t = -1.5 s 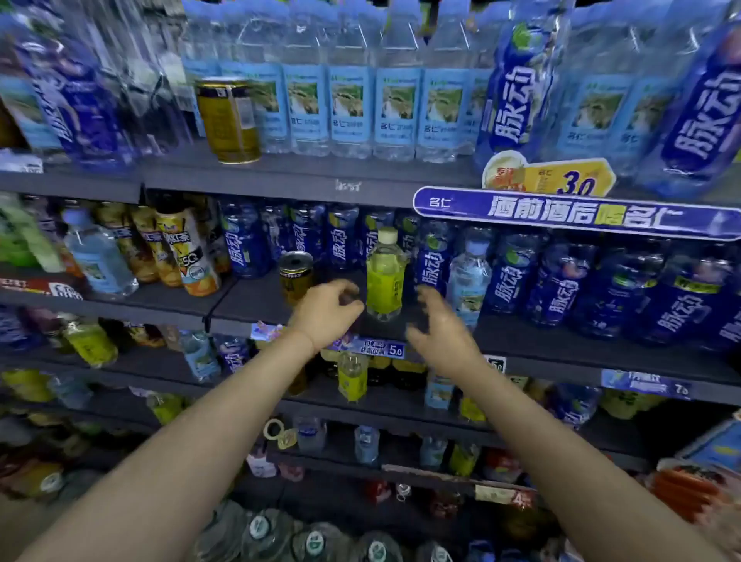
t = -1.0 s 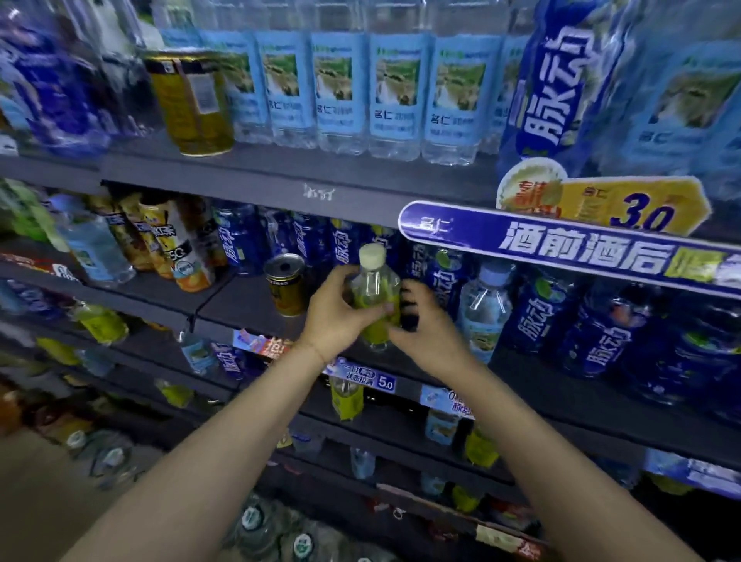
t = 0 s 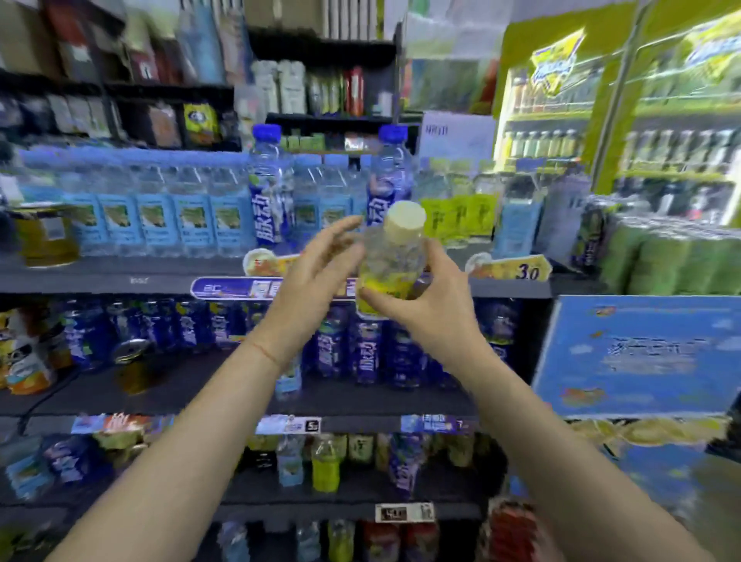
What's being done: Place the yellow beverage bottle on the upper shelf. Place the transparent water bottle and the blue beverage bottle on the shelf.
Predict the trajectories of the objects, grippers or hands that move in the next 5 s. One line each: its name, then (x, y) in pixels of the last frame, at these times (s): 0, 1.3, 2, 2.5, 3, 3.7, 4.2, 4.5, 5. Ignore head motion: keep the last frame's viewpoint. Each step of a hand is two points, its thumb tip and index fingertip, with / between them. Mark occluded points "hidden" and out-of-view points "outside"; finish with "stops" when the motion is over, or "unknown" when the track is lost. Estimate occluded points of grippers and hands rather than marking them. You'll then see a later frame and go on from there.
yellow beverage bottle: (391, 261) (495, 206) stops
clear water bottle with light blue label: (518, 214) (494, 205) (484, 207) (502, 174) (335, 222) (180, 207) (198, 213) (174, 212) (162, 201)
blue Mizone beverage bottle: (271, 195) (271, 195) (271, 195) (271, 195) (271, 195) (271, 195) (265, 190) (227, 194) (162, 187)
left hand: (370, 250)/(366, 224) (493, 219)/(457, 180) (496, 217)/(459, 179) (526, 194)/(500, 136) (345, 209)/(307, 214) (174, 217)/(156, 198) (181, 206)/(173, 203) (152, 201)/(154, 204) (127, 190)/(136, 193)
right hand: (361, 287)/(390, 243) (489, 215)/(500, 208) (511, 212)/(507, 200) (488, 218)/(496, 186) (347, 237)/(347, 234) (169, 222)/(188, 186) (248, 200)/(291, 190) (214, 203)/(256, 190) (184, 162)/(214, 165)

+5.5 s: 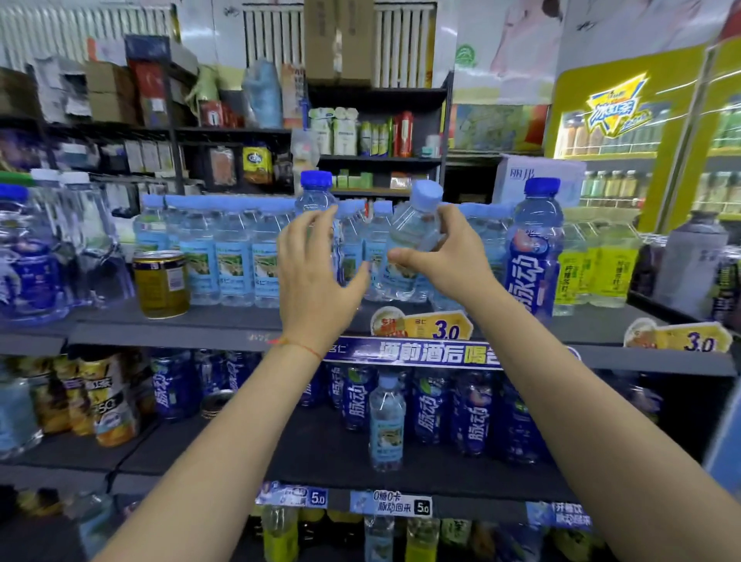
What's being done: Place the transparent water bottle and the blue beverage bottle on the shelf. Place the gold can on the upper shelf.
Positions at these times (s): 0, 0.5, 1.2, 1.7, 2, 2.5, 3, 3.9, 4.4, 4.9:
clear water bottle with light blue label: (411, 240) (381, 257) (369, 250) stops
blue Mizone beverage bottle: (317, 226) (319, 244) (305, 273) (249, 410) (272, 405) (297, 386) (301, 380) (295, 373) stops
gold can: (215, 407) (215, 407) (215, 407) (215, 407) (220, 412) (235, 409) (237, 409) (196, 419) (202, 426) (194, 428)
left hand: (364, 259)/(331, 211) (345, 288)/(297, 264) (328, 303)/(313, 287) (261, 466)/(251, 406) (212, 434)/(215, 400) (230, 424)/(228, 394) (227, 424)/(228, 398) (197, 433)/(176, 395) (197, 451)/(168, 422) (198, 438)/(180, 425)
right hand: (390, 251)/(422, 224) (370, 254)/(400, 228) (300, 246)/(323, 238) (221, 438)/(243, 365) (247, 423)/(274, 374) (282, 380)/(317, 351) (280, 426)/(287, 396) (226, 422)/(226, 399) (220, 415)/(210, 389) (223, 436)/(220, 417)

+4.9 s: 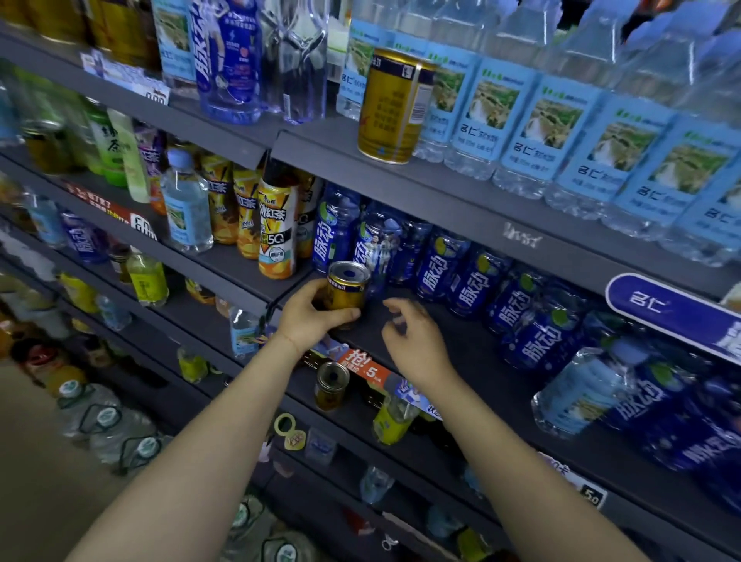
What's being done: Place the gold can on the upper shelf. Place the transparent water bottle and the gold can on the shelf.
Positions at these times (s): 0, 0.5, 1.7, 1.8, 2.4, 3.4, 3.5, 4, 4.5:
gold can: (344, 292) (350, 303) outside outside outside outside outside outside outside
left hand: (360, 312)/(339, 288) (370, 308)/(352, 300) outside outside outside outside outside outside outside
right hand: (388, 322)/(385, 299) (368, 281)/(345, 284) outside outside outside outside outside outside outside

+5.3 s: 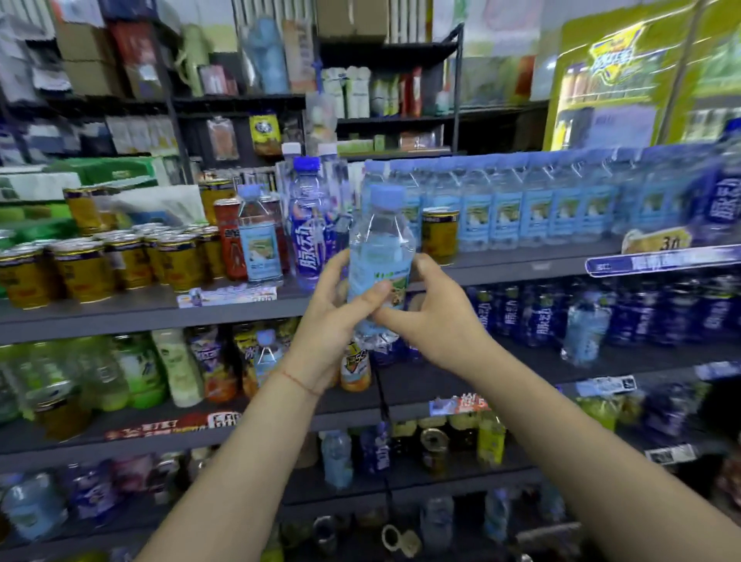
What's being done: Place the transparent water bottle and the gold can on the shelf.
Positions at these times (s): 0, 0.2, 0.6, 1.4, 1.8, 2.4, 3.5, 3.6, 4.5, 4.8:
clear water bottle with light blue label: (381, 264) (408, 237) (387, 215) (417, 196) stops
gold can: (439, 234) (439, 234) (439, 233) (439, 229) (464, 218) (360, 267) (113, 181) (118, 178) (136, 204) (137, 204)
left hand: (386, 289)/(373, 253) (421, 259)/(404, 225) (400, 220)/(387, 206) (411, 236)/(405, 228) (433, 266)/(428, 222) (370, 289)/(346, 258) (85, 267)/(62, 226) (97, 269)/(79, 233) (93, 273)/(90, 244) (90, 273)/(89, 244)
right hand: (367, 297)/(380, 259) (397, 265)/(410, 228) (434, 223)/(445, 195) (425, 236)/(439, 213) (443, 233)/(464, 181) (352, 278)/(354, 238) (99, 175)/(114, 157) (104, 173)/(119, 156) (119, 201)/(135, 180) (118, 202)/(134, 180)

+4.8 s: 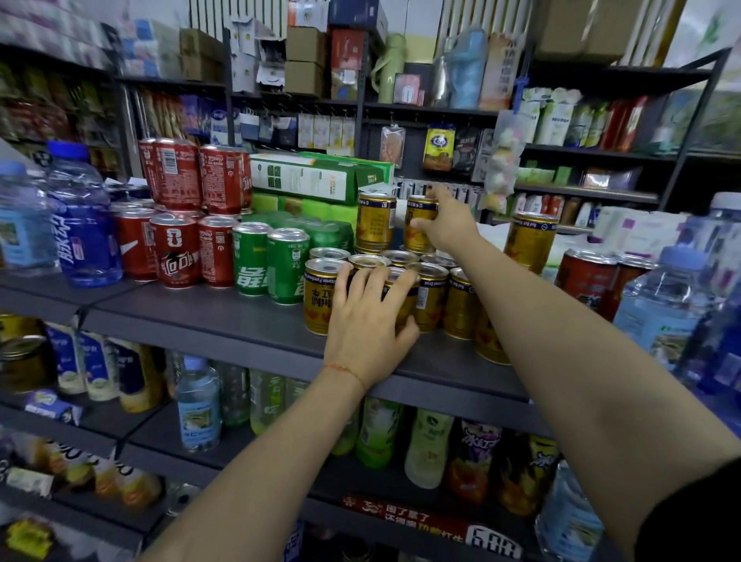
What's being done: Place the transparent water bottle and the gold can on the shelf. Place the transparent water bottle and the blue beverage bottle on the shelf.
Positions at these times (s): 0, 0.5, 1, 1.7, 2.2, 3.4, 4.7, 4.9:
clear water bottle with light blue label: (660, 311) (660, 311) (660, 311) outside outside outside outside outside
blue Mizone beverage bottle: (718, 348) (718, 348) (718, 348) (718, 348) (718, 348) (718, 348) outside outside
left hand: (407, 315)/(409, 276) (406, 317)/(408, 277) (416, 327)/(423, 298) outside outside outside outside outside
right hand: (411, 220)/(429, 197) (408, 221)/(424, 198) (520, 233)/(525, 207) outside outside outside outside outside

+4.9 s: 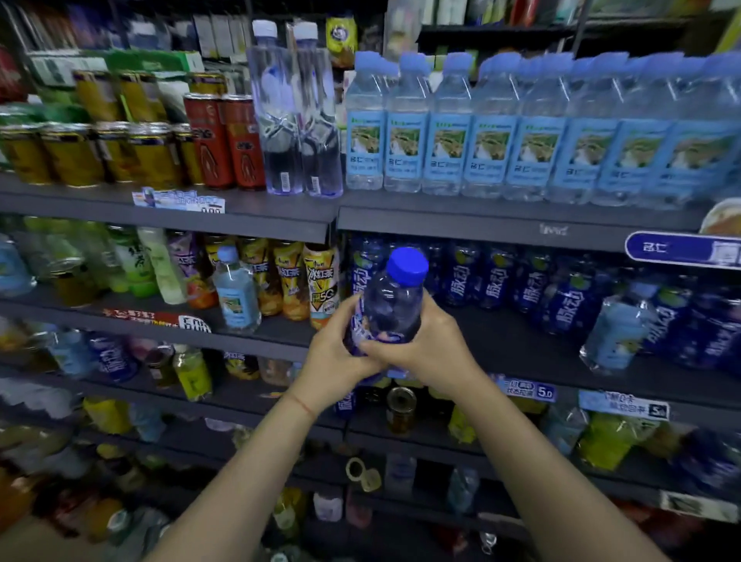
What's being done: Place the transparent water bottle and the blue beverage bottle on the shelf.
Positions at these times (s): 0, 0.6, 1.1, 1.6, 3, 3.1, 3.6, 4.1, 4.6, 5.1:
blue Mizone beverage bottle: (387, 313) (454, 293) (446, 280) (426, 276) hidden hidden hidden hidden hidden hidden
clear water bottle with light blue label: (236, 289) (236, 289) (236, 289) (236, 290) (385, 301) (423, 282) (590, 133) outside (737, 141) (732, 138)
left hand: (394, 357)/(376, 295) (421, 363)/(401, 338) (412, 366)/(401, 339) (231, 296)/(238, 302) (379, 317)/(386, 290) (431, 311)/(428, 268) (577, 169)/(572, 91) (716, 162)/(718, 123) outside/(697, 172) outside/(704, 177)
right hand: (363, 347)/(386, 297) (435, 296)/(462, 285) (444, 301)/(462, 297) (269, 322)/(270, 318) (361, 325)/(372, 294) (406, 312)/(417, 272) (553, 180)/(604, 101) outside (735, 171)/outside outside

